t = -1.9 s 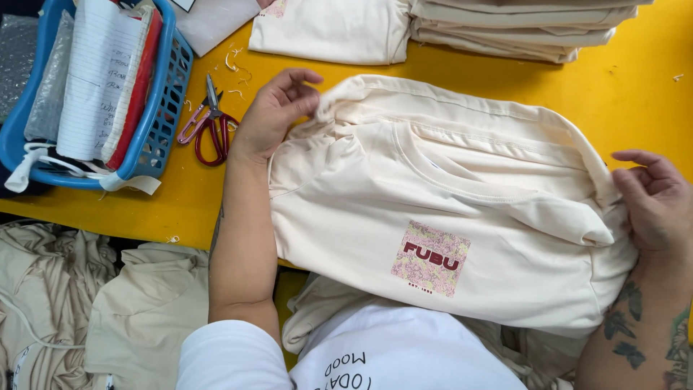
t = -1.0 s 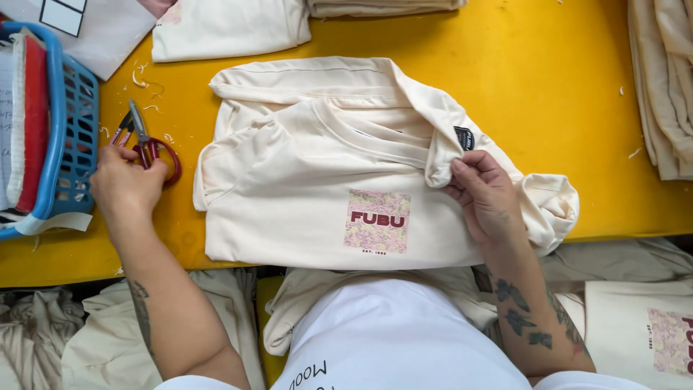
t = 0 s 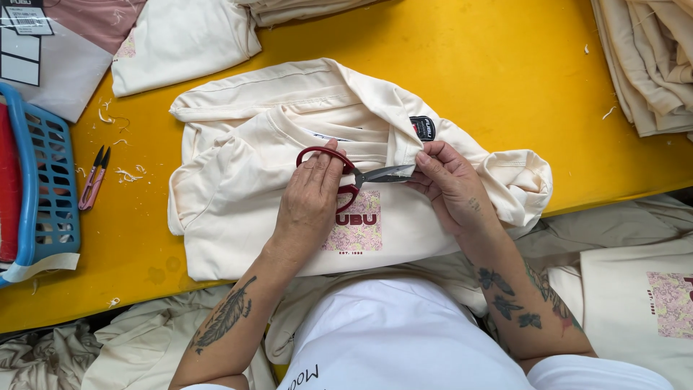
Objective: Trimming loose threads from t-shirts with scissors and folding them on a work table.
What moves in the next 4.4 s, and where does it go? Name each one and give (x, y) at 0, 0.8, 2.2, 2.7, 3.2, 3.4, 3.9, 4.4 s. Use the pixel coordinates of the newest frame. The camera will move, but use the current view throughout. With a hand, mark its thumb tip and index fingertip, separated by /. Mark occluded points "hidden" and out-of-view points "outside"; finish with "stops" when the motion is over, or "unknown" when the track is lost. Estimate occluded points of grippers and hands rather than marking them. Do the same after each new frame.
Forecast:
red-handled scissors: (355, 178) (351, 189) (350, 177) (347, 179) (344, 180) (345, 180) (233, 144) (130, 177)
left hand: (329, 180)/(345, 150) (325, 209)/(339, 173) (321, 193)/(336, 163) (319, 191)/(330, 165) (317, 193)/(325, 167) (319, 192)/(327, 164) (235, 171)/(219, 146) (178, 236)/(172, 244)
right hand: (423, 155)/(420, 153) (432, 153)/(426, 149) (421, 158)/(420, 153) (415, 161)/(416, 156) (414, 162)/(415, 155) (414, 163)/(415, 156) (420, 155)/(423, 148) (564, 196)/(591, 190)

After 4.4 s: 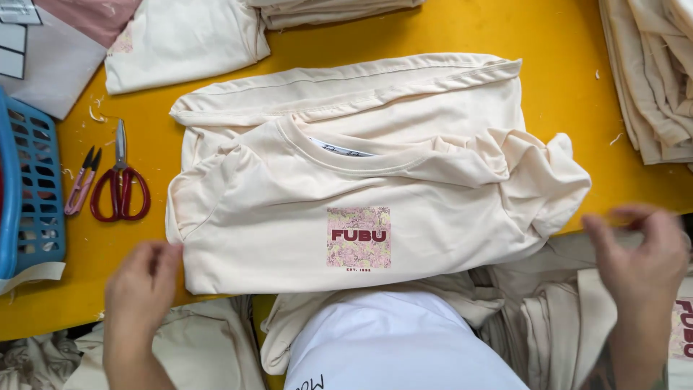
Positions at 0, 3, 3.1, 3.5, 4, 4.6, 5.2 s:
cream FUBU t-shirt: (674, 341) hidden outside (365, 283) (250, 190) (365, 129) (376, 100)
left hand: (177, 244)/(169, 250) (555, 341)/(638, 286) outside (184, 191)/(200, 190) outside (330, 175)/(296, 123) (250, 36)/outside

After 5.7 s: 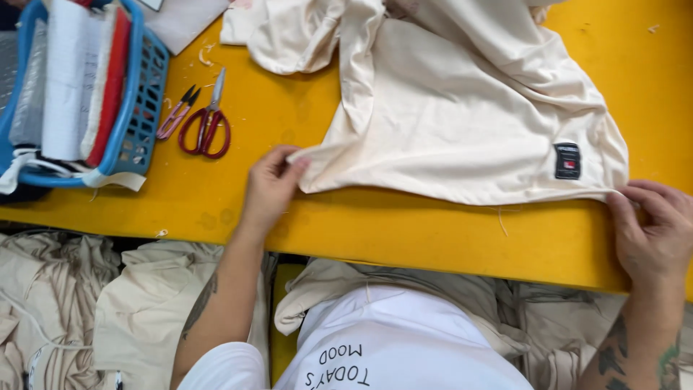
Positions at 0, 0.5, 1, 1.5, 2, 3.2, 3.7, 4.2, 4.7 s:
red-handled scissors: (210, 117) (210, 117) (210, 117) (210, 117) (210, 117) (210, 117) (210, 105) (419, 145) (440, 143)
cream FUBU t-shirt: (455, 103) (434, 111) (436, 112) (442, 115) (443, 117) (390, 99) (387, 93) (396, 90) (404, 87)
left hand: (307, 164)/(303, 158) (291, 192)/(286, 171) (310, 177)/(300, 162) (305, 168)/(298, 163) (298, 145)/(296, 142) (263, 173)/(264, 167) (213, 125)/(201, 126) (381, 165)/(405, 132) (404, 156)/(429, 132)
right hand: (612, 191)/(620, 191) (624, 188)/(636, 191) (497, 218)/(522, 205) (422, 309)/(417, 301) (645, 181)/(638, 166) (541, 134)/(544, 114) (495, 152)/(515, 130) stops

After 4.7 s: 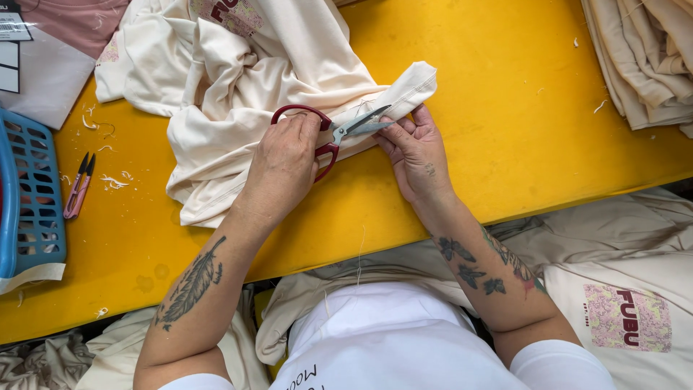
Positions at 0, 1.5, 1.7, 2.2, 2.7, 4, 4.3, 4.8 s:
red-handled scissors: (335, 132) (91, 206) (91, 206) (91, 206) (91, 206) (110, 196) (196, 201) (292, 196)
cream FUBU t-shirt: (276, 92) (351, 107) (350, 109) (312, 131) (332, 106) (347, 95) (343, 103) (338, 104)
left hand: (309, 156)/(318, 126) (254, 140)/(257, 137) (247, 129)/(248, 131) (114, 180)/(96, 169) (219, 203)/(200, 185) (120, 214)/(101, 217) (229, 216)/(215, 203) (286, 219)/(281, 205)
right hand: (381, 122)/(396, 94) (613, 61)/(621, 42) (481, 144)/(495, 138) (398, 213)/(406, 209) unknown

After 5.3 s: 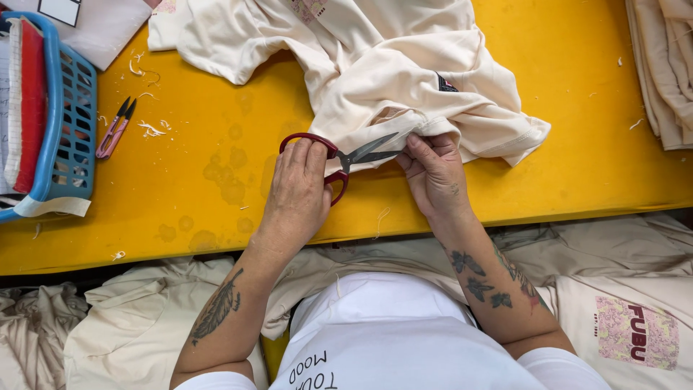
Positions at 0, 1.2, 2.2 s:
red-handled scissors: (342, 160) (356, 158) (355, 161)
left hand: (320, 185)/(326, 155) (325, 180)/(337, 168) (331, 193)/(336, 173)
right hand: (409, 137)/(412, 121) (398, 142)/(405, 127) (417, 139)/(400, 141)

